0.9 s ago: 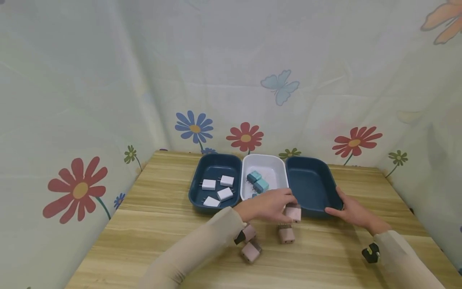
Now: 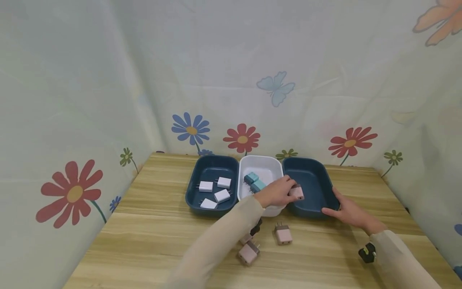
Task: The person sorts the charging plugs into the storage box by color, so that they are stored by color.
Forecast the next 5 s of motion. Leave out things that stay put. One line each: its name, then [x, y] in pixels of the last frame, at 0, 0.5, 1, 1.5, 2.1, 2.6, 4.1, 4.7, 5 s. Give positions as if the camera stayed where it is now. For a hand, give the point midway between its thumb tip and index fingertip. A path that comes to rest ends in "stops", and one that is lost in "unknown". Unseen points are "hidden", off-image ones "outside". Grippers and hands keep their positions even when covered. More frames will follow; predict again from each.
pink charging plug: [246, 238] [246, 238] [246, 238] [246, 238] [245, 234] [246, 234] [268, 221] [283, 200] [290, 192]
left hand: [291, 191] [290, 190] [272, 193] [250, 215] [242, 229] [242, 232] [264, 221] [279, 199] [285, 193]

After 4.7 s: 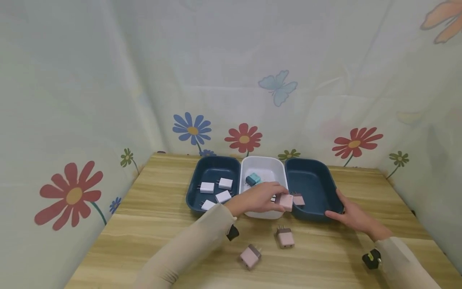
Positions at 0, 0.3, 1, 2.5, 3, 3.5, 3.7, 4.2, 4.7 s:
pink charging plug: [285, 202] [292, 194] [296, 186] [295, 180] [299, 176] stops
left hand: [281, 201] [287, 195] [290, 187] [289, 179] [285, 176] [275, 198] [269, 211] [254, 243] [247, 255]

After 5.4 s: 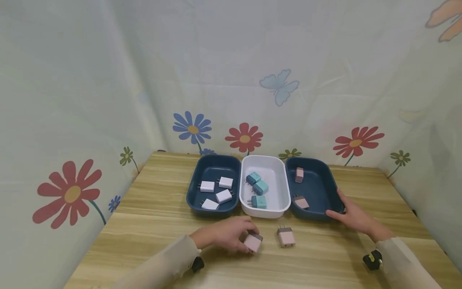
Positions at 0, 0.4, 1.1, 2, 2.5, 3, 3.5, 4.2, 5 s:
pink charging plug: [253, 242] [259, 233] [272, 213] [290, 199] [295, 193] [296, 191] [295, 189] [295, 184] [295, 183]
left hand: [249, 241] [255, 231] [268, 213] [285, 198] [290, 192] [291, 189] [290, 187] [290, 182] [290, 182]

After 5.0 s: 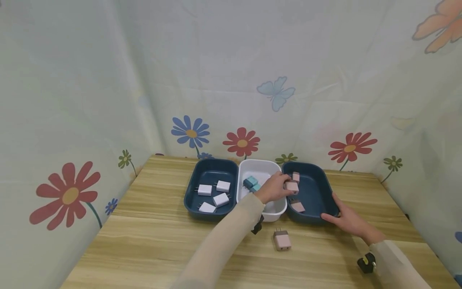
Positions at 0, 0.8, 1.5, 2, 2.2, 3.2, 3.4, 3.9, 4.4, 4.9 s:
left hand: [286, 185] [285, 182] [277, 190] [278, 206] [277, 214] [282, 238] stops

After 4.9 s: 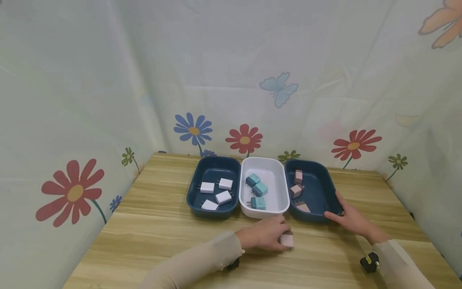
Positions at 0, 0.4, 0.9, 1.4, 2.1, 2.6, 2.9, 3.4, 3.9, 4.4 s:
pink charging plug: [287, 240] [291, 241] [298, 231] [303, 217] [309, 202] [312, 201] [311, 202] [312, 203] [319, 209] [319, 209]
left hand: [283, 239] [287, 240] [294, 229] [298, 217] [305, 201] [307, 200] [306, 201] [307, 201] [308, 199] [296, 198]

